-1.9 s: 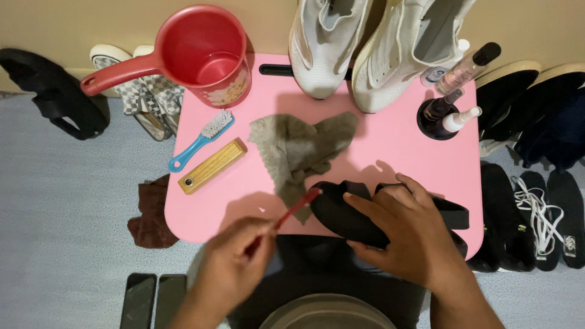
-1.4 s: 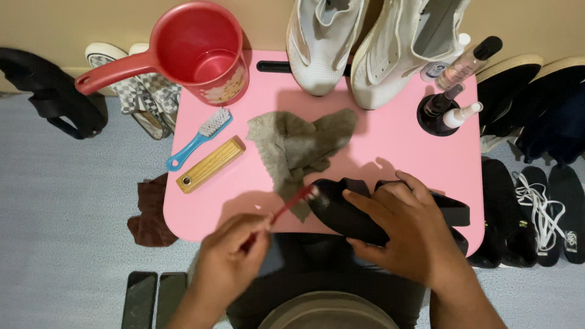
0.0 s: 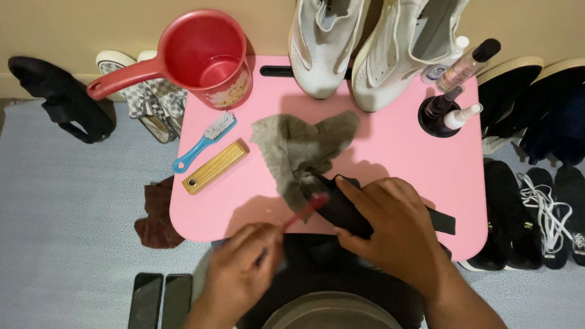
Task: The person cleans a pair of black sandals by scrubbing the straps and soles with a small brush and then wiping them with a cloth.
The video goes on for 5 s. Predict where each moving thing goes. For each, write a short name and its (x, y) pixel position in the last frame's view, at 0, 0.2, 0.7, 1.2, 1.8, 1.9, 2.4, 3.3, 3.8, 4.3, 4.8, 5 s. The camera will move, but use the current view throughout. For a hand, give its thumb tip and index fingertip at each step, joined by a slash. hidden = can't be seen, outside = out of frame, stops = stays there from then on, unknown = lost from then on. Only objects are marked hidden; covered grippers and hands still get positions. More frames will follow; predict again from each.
red toothbrush: (288, 225) (273, 210) (278, 212) (295, 223) (289, 220) (276, 209) (284, 216) (285, 216) (289, 219) (286, 218) (283, 214) (270, 206)
left hand: (274, 241)/(282, 231) (267, 230)/(274, 220) (266, 228)/(273, 219) (277, 236)/(284, 222) (277, 226)/(279, 219) (270, 220)/(273, 213) (275, 224)/(276, 217) (270, 231)/(277, 215) (272, 232)/(280, 217) (271, 234)/(278, 221) (270, 231)/(278, 221) (262, 227)/(268, 214)

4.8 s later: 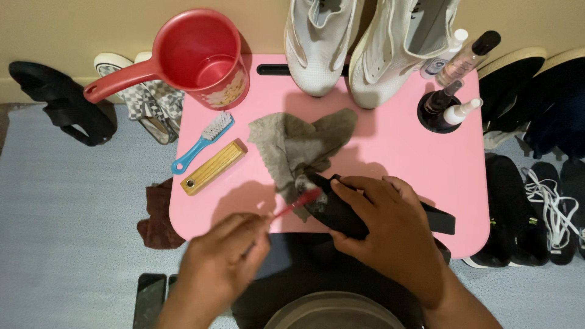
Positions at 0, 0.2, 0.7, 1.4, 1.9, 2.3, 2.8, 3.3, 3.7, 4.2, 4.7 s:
red toothbrush: (278, 215) (266, 207) (275, 218) (266, 204) (275, 215) (271, 207) (258, 199) (257, 196) (261, 199) (264, 198) (279, 207)
left hand: (266, 232)/(273, 222) (258, 228)/(263, 215) (260, 233)/(267, 221) (258, 224)/(264, 213) (260, 229)/(267, 219) (259, 225)/(267, 213) (248, 213)/(257, 203) (249, 202)/(258, 197) (250, 207)/(260, 199) (258, 207)/(264, 196) (270, 214)/(275, 202)

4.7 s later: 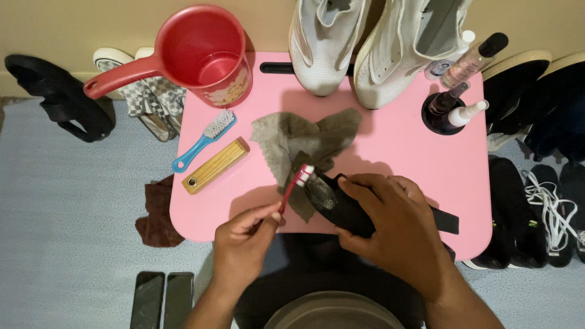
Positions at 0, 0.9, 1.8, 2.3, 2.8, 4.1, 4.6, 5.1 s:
red toothbrush: (282, 207) (287, 206) (291, 219) (283, 212) (293, 223) (278, 210) (285, 215) (295, 217)
left hand: (274, 213)/(278, 201) (279, 217)/(285, 205) (283, 230)/(286, 221) (279, 223)/(279, 213) (282, 229)/(286, 222) (269, 226)/(276, 213) (271, 227)/(278, 215) (276, 225)/(283, 212)

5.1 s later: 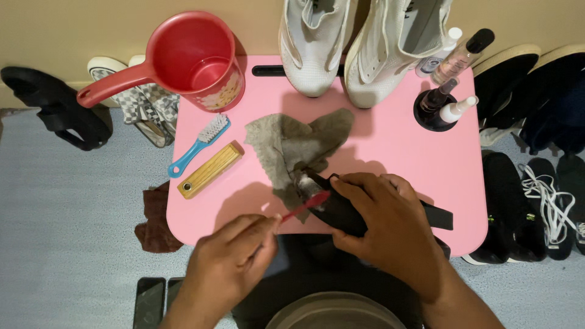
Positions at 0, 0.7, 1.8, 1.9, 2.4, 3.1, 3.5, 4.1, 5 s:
red toothbrush: (286, 218) (275, 206) (287, 219) (271, 204) (270, 205) (209, 201) stops
black sandal: (366, 209) (371, 204) (372, 205) (371, 204) (371, 207) (379, 210) (383, 217) stops
grey cloth: (293, 149) (293, 149) (293, 149) (293, 149) (293, 149) (293, 149) (293, 149) (312, 192) (305, 185)
left hand: (269, 226)/(275, 213) (268, 220)/(271, 210) (270, 231)/(278, 218) (264, 220)/(270, 211) (259, 224)/(263, 209) (206, 211)/(206, 201) (279, 200)/(266, 183) (315, 213)/(306, 206) (305, 165)/(315, 155)
right hand: (336, 229)/(334, 181) (340, 223)/(338, 174) (342, 221)/(340, 172) (341, 222)/(338, 173) (341, 224)/(338, 176) (350, 230)/(351, 180) stops

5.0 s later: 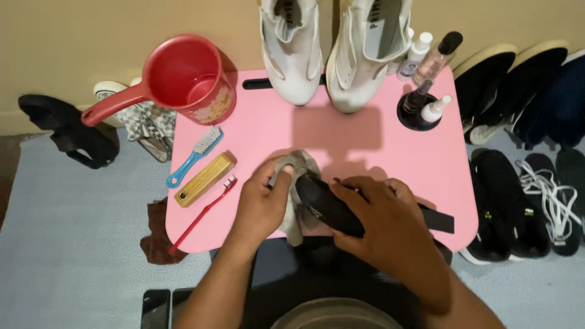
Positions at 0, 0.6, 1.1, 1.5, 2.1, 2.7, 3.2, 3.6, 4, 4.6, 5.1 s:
red toothbrush: (205, 211) (205, 211) (205, 211) (205, 211) (205, 211) (205, 211) (205, 211) (205, 211) (205, 211) (203, 213) (157, 145)
black sandal: (366, 213) (369, 198) (366, 203) (368, 203) (366, 204) (366, 204) (365, 205) (365, 206) (361, 214) stops
grey cloth: (292, 187) (308, 185) (304, 188) (283, 194) (272, 193) stops
left hand: (288, 167)/(298, 157) (315, 202)/(322, 191) (319, 213)/(322, 201) (257, 195)/(264, 191) (211, 228)/(214, 218) (192, 234)/(192, 213) (204, 245)/(210, 233) (245, 222)/(251, 200) (229, 216)/(217, 200) (199, 223)/(197, 208) (148, 164)/(148, 156)

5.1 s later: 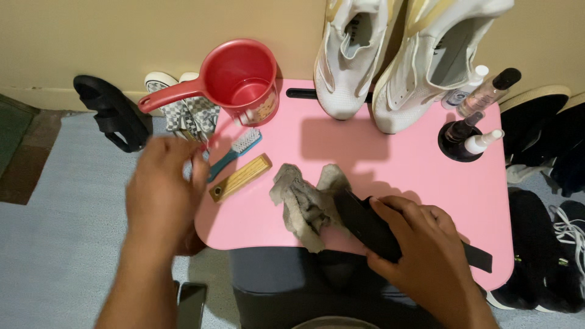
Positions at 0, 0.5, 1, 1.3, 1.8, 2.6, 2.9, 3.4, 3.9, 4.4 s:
red toothbrush: (210, 142) (233, 80) (217, 85) (207, 113) (212, 128) (281, 213) (300, 223) (316, 237) (310, 229) (310, 228)
black sandal: (400, 238) (404, 237) (405, 232) (405, 236) (408, 238) (380, 217) (386, 221) (386, 221) (386, 220) (378, 223)
left hand: (200, 159)/(200, 151) (210, 79)/(215, 78) (190, 95)/(204, 93) (188, 127)/(191, 127) (198, 148)/(200, 136) (275, 228)/(278, 214) (294, 236)/(293, 221) (303, 246)/(305, 233) (301, 244)/(303, 234) (298, 245)/(300, 233)
right hand: (373, 255)/(373, 202) (374, 254)/(375, 202) (374, 251)/(378, 200) (371, 252)/(390, 205) (397, 267)/(405, 230) (361, 240)/(378, 206) (372, 249)/(383, 203) (373, 245)/(378, 207) (374, 245)/(380, 208) (365, 250)/(374, 216)

